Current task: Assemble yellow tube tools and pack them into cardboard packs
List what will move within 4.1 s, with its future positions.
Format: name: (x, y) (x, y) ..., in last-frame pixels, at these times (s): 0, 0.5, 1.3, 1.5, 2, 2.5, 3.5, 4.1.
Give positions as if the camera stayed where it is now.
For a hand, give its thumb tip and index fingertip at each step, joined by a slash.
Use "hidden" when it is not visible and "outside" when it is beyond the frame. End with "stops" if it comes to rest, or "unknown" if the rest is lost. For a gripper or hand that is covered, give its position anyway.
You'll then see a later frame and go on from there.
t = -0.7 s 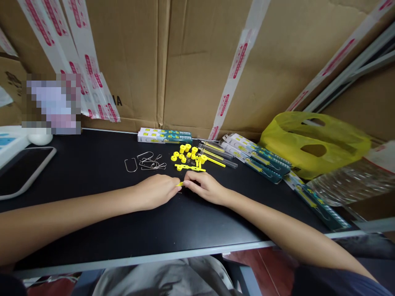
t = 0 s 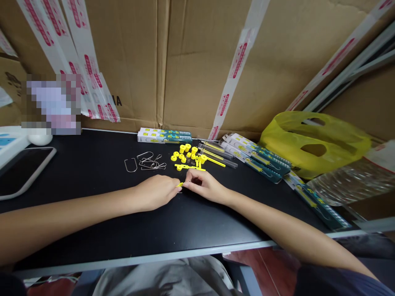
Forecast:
yellow tube tool with metal tip: (179, 186) (178, 188) (181, 184) (181, 182) (182, 183) (175, 191) (175, 161) (178, 180)
left hand: (179, 189)/(173, 195) (180, 190)/(173, 201) (182, 185)/(177, 198) (185, 183)/(182, 196) (184, 186)/(186, 197) (187, 170)/(187, 180) (180, 155)/(177, 157) (187, 171)/(183, 177)
right hand: (183, 185)/(190, 187) (181, 185)/(191, 186) (184, 184)/(192, 191) (186, 183)/(194, 190) (187, 183)/(192, 188) (193, 172)/(196, 182) (186, 173)/(185, 187) (189, 173)/(184, 175)

